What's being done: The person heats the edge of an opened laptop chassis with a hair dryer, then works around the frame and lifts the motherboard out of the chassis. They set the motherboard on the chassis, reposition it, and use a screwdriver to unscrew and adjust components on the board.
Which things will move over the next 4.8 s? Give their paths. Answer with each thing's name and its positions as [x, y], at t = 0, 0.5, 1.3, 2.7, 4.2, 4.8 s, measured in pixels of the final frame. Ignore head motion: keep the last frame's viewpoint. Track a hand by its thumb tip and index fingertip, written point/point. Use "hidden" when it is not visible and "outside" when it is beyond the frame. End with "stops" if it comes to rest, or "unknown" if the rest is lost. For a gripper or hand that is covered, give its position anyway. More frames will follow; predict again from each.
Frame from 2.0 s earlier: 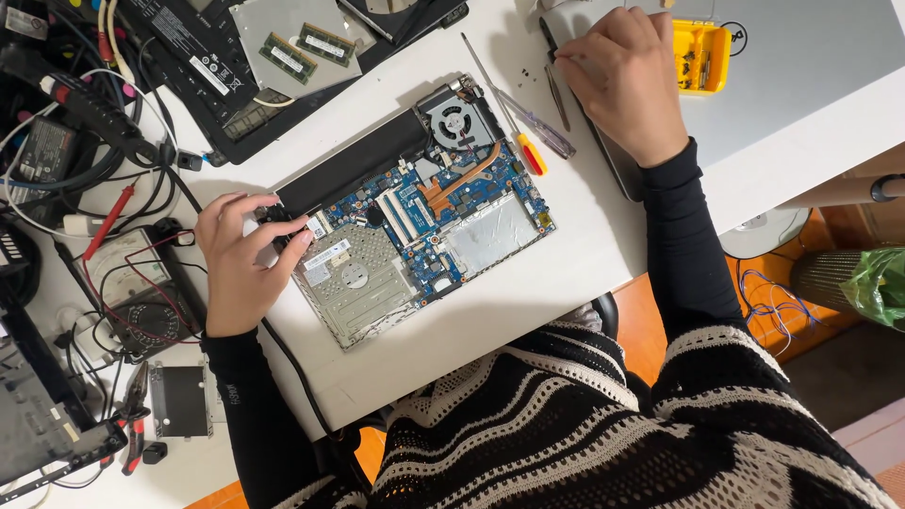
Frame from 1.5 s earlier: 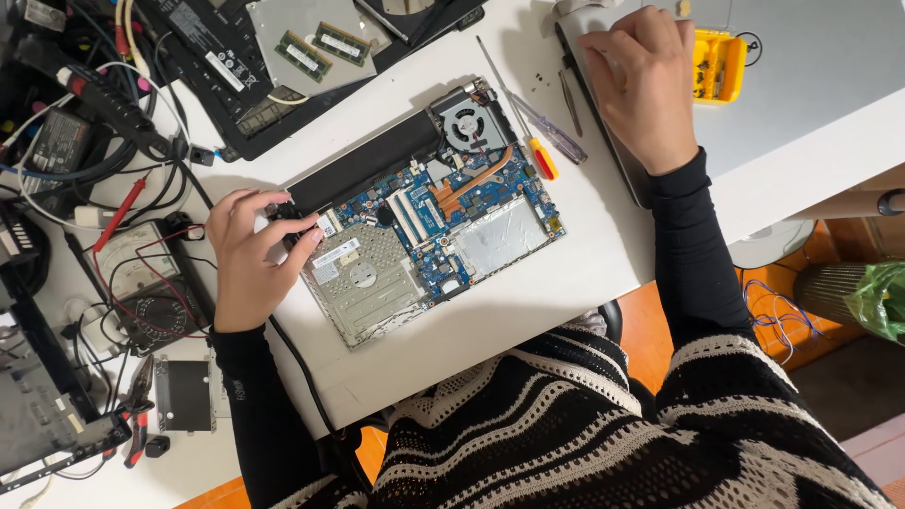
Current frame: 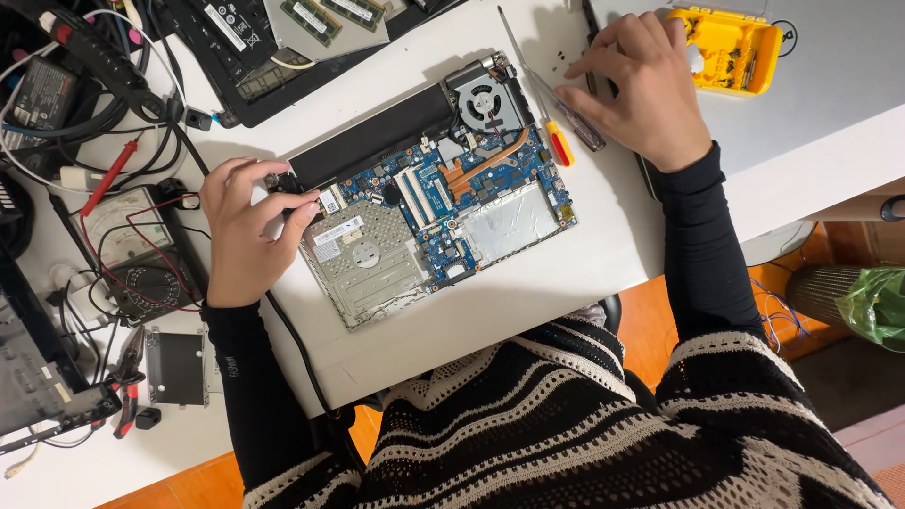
red and yellow screwdriver: [549, 120] [549, 120] [549, 120] [555, 136] [567, 131] [567, 131]
left hand: [313, 207]/[310, 203] [287, 205]/[304, 198] [317, 220]/[309, 209] stops
right hand: [572, 93]/[579, 79] [579, 105]/[584, 93] [615, 82]/[608, 69] [573, 152]/[551, 147] [570, 82]/[571, 75] [596, 57]/[598, 46]

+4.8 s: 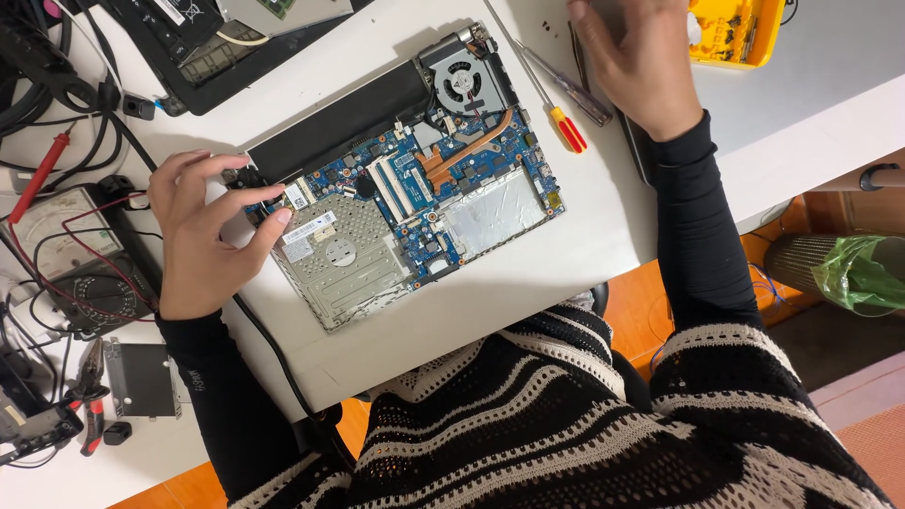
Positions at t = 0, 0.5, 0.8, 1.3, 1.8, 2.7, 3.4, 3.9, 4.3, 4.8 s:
tiny screw: hidden hidden hidden hidden [564, 27] [580, 18] [628, 13] [628, 6] [433, 121] [312, 183]
left hand: [285, 214]/[277, 201] [285, 214]/[277, 200] [285, 214]/[278, 200] [286, 216]/[280, 200] [286, 214]/[279, 200] [289, 218]/[281, 203] [288, 216]/[282, 202] [289, 208]/[282, 191] [302, 208]/[291, 185] [306, 192]/[299, 183]
right hand: [584, 18]/[585, 6] [602, 11]/[596, 4] [601, 17]/[599, 13] [584, 27]/[580, 26] [590, 29]/[580, 29] [587, 30]/[583, 32] [633, 17]/[621, 33] [633, 10]/[619, 16] [440, 117]/[446, 105] [329, 183]/[320, 173]

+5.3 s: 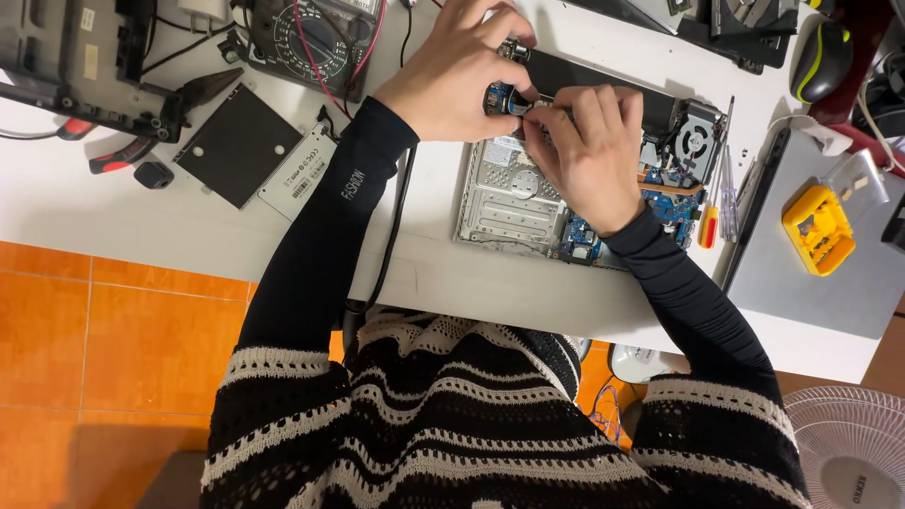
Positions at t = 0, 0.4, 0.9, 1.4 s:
left hand: [506, 117]/[507, 99] [507, 114]/[512, 97] [510, 108]/[523, 101] [530, 105]/[543, 96]
right hand: [533, 129]/[540, 119] [531, 130]/[538, 118] [568, 133]/[574, 122] [769, 201]/[777, 198]

